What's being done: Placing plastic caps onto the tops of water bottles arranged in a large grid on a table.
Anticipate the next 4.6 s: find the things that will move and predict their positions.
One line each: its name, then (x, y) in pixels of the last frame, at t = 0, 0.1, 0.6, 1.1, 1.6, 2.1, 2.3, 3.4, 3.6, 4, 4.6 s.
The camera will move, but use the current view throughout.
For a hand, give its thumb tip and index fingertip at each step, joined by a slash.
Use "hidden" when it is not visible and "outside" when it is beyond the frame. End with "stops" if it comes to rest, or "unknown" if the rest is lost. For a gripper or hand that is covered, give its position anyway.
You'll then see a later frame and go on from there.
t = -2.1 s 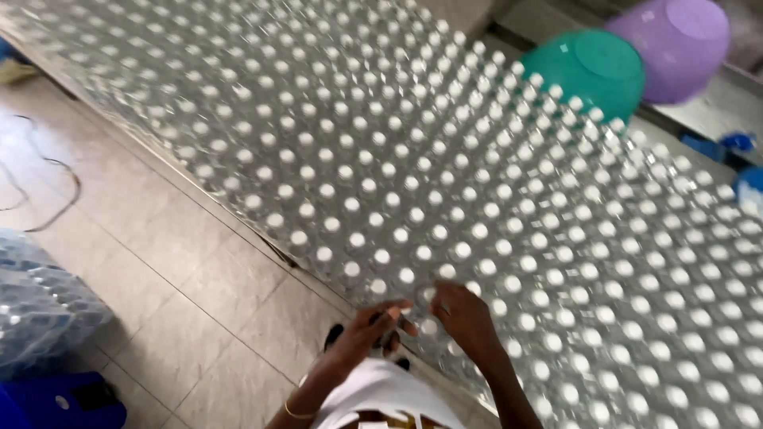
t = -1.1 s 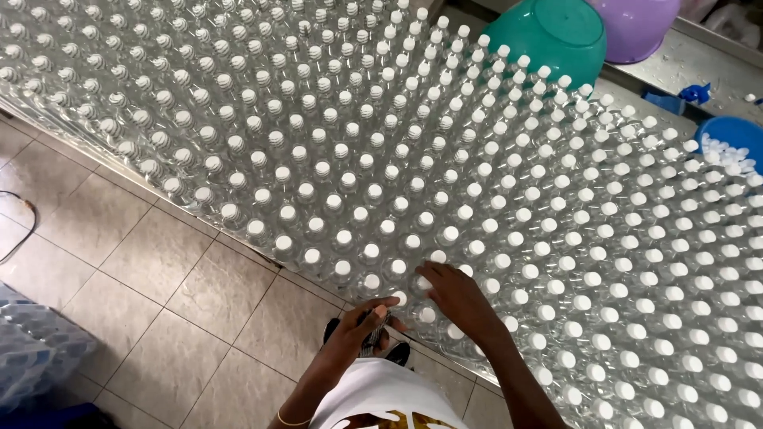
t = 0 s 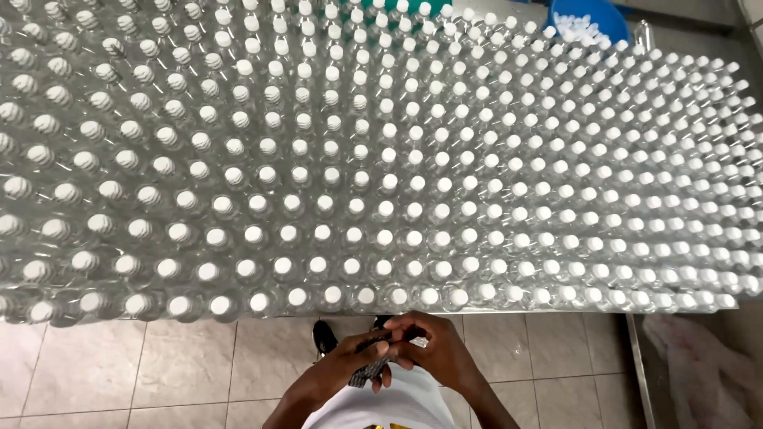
bundle of printed plastic cap seals: (368, 369) (372, 362) (363, 322) (367, 315) (362, 312) (374, 304) (375, 303) (383, 311) (376, 316) (352, 316) (351, 317)
clear plastic cap seal: (390, 341) (392, 332) (414, 230) (412, 232) (413, 238) (411, 236) (409, 237) (384, 232) stops
clear plastic cap seal: hidden hidden hidden hidden hidden hidden hidden (395, 280) (386, 280) (380, 226) (383, 227)
left hand: (388, 341)/(409, 336) (389, 334)/(412, 331) (365, 297)/(374, 281) (365, 291)/(374, 276) (362, 287)/(372, 273) (376, 278)/(386, 267) (377, 276)/(387, 265) (392, 282)/(411, 280) (382, 285)/(398, 278) (351, 288)/(357, 271) (351, 292)/(358, 275)
right hand: (392, 341)/(387, 325) (397, 331)/(390, 321) (421, 224)/(414, 212) (416, 222)/(407, 217) (420, 243)/(411, 230) (421, 242)/(408, 227) (414, 245)/(401, 232) (395, 282)/(391, 276) (389, 278)/(379, 270) (382, 218)/(372, 216) (390, 221)/(380, 218)

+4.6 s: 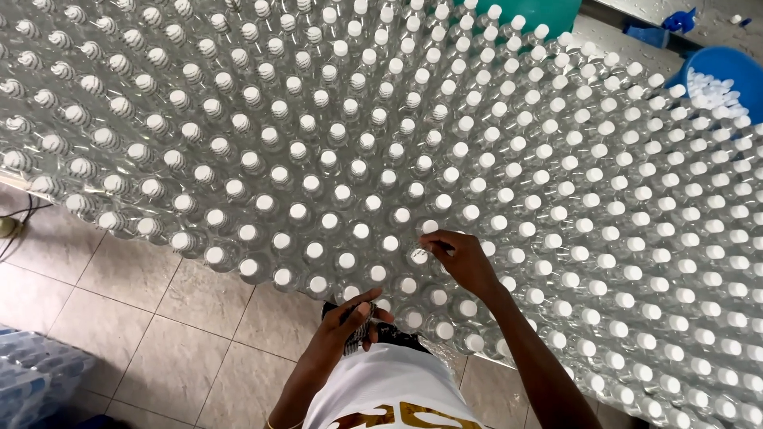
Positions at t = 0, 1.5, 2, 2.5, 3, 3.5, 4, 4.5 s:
bundle of printed plastic cap seals: (359, 330) (369, 332) (368, 349) (392, 391) outside outside outside outside
clear plastic cap seal: (420, 251) (417, 252) hidden hidden hidden (516, 402) stops
left hand: (366, 307)/(379, 290) (380, 310)/(395, 297) (386, 329)/(402, 320) (411, 375)/(421, 360) outside outside outside outside
right hand: (429, 246)/(420, 240) (421, 270)/(418, 248) (540, 369)/(559, 353) (548, 415)/(548, 404) (546, 420)/(552, 404) (540, 407)/(552, 389) (544, 409)/(546, 395) (516, 402)/(510, 387)

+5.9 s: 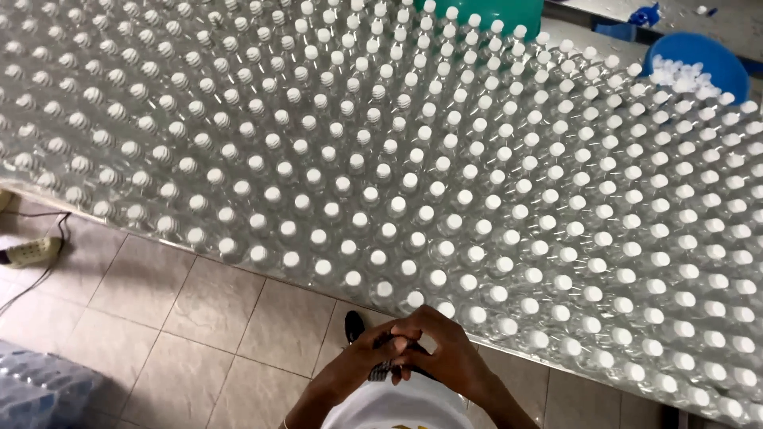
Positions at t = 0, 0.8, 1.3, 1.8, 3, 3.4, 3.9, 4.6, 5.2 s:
bundle of printed plastic cap seals: (383, 362) (340, 310) (342, 298) (345, 295) (331, 301) (360, 290) (353, 308) (343, 306) (332, 309)
clear plastic cap seal: (395, 338) (424, 210) (425, 205) (424, 212) (425, 211) hidden hidden hidden hidden
clear plastic cap seal: hidden hidden hidden hidden hidden hidden (365, 275) (392, 194) (397, 199)
left hand: (406, 336)/(422, 336) (341, 282)/(359, 272) (339, 270)/(355, 262) (342, 267)/(357, 259) (330, 271)/(349, 261) (361, 263)/(380, 253) (358, 274)/(386, 277) (338, 277)/(358, 266) (326, 283)/(348, 274)
right hand: (396, 354)/(398, 332) (422, 212)/(423, 203) (429, 196)/(421, 193) (426, 215)/(425, 211) (426, 221)/(422, 197) (379, 266)/(377, 251) (365, 280)/(364, 267) (392, 187)/(387, 183) (399, 198)/(399, 197)

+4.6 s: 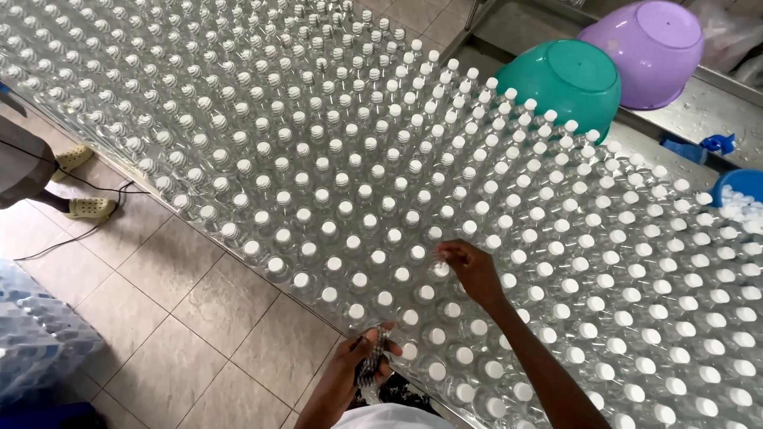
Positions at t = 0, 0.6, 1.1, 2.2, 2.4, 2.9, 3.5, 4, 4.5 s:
bundle of printed plastic cap seals: (371, 362) (358, 361) (351, 358) (358, 355) (378, 375) (396, 367) (376, 359) (379, 361) (390, 355)
clear plastic cap seal: hidden hidden hidden hidden (387, 344) (413, 336) (486, 257) (483, 263) (484, 265)
left hand: (374, 332)/(393, 325) (360, 334)/(380, 329) (353, 332)/(373, 326) (359, 327)/(387, 311) (385, 350)/(408, 341) (400, 344)/(421, 344) (382, 329)/(396, 326) (385, 333)/(401, 328) (393, 317)/(409, 316)
right hand: (441, 255)/(437, 249) (445, 267)/(444, 265) (443, 271)/(442, 264) (408, 329)/(407, 306) (391, 354)/(388, 335) (416, 342)/(415, 326) (490, 250)/(484, 245) (485, 270)/(485, 270) (477, 276)/(479, 260)

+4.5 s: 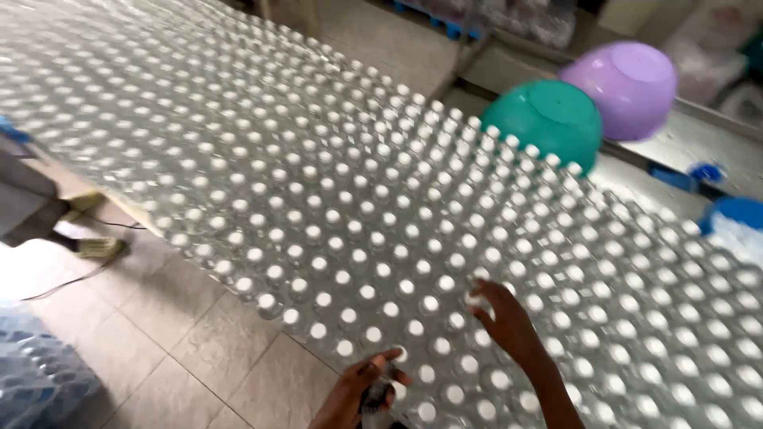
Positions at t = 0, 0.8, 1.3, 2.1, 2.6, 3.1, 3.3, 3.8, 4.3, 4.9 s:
bundle of printed plastic cap seals: (378, 391) (381, 409) (379, 397) (352, 397) (344, 396) (344, 391) (345, 390) (356, 390) (346, 394) (332, 394)
clear plastic cap seal: hidden (398, 375) (405, 355) (451, 272) (449, 272) (448, 278) stops
left hand: (380, 352)/(399, 351) (395, 371)/(417, 373) (381, 365)/(400, 359) (352, 369)/(371, 358) (344, 367)/(364, 356) (344, 364)/(366, 354) (348, 363)/(368, 354) (360, 363)/(379, 355) (349, 363)/(371, 358) (334, 367)/(358, 361)
right hand: (467, 309)/(468, 293) (404, 374)/(403, 361) (415, 350)/(407, 341) (458, 264)/(451, 258) (454, 263)/(448, 256) (451, 280)/(452, 275) (453, 285)/(451, 278) (453, 290)/(443, 277) (448, 292)/(436, 281) (446, 289)/(434, 278)

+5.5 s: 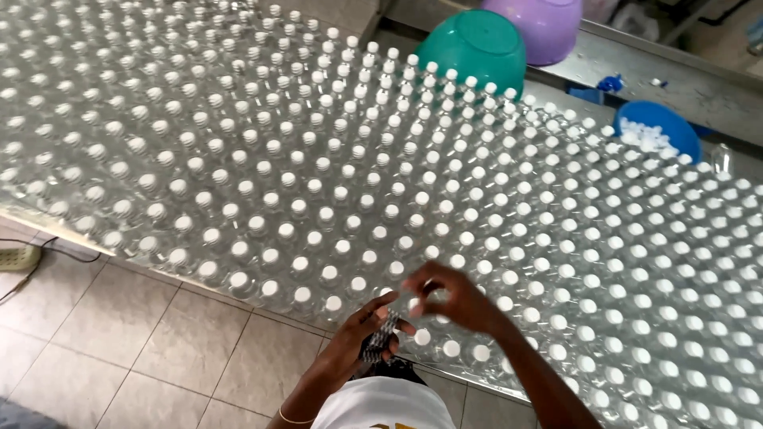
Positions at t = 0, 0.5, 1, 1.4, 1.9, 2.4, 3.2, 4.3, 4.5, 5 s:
bundle of printed plastic cap seals: (379, 338) (423, 321) (412, 309) (378, 305) (371, 295) (386, 294) (389, 294) (361, 295) (360, 296) (368, 295)
clear plastic cap seal: hidden (433, 295) (449, 211) (447, 200) (446, 205) (449, 201) hidden hidden hidden hidden
clear plastic cap seal: hidden hidden hidden hidden hidden hidden (399, 260) (423, 196) stops
left hand: (384, 313)/(398, 298) (434, 294)/(449, 293) (415, 280)/(426, 277) (381, 276)/(393, 273) (373, 268)/(388, 266) (390, 266)/(402, 263) (394, 264)/(409, 266) (360, 269)/(374, 265) (360, 270)/(375, 266) (368, 269)/(382, 266)
right hand: (413, 304)/(408, 285) (432, 302)/(430, 288) (453, 208)/(448, 201) (448, 196)/(446, 192) (450, 211)/(452, 192) (453, 215)/(449, 199) (407, 253)/(400, 249) (423, 200)/(426, 191) (424, 205)/(417, 185) (425, 206)/(417, 190)

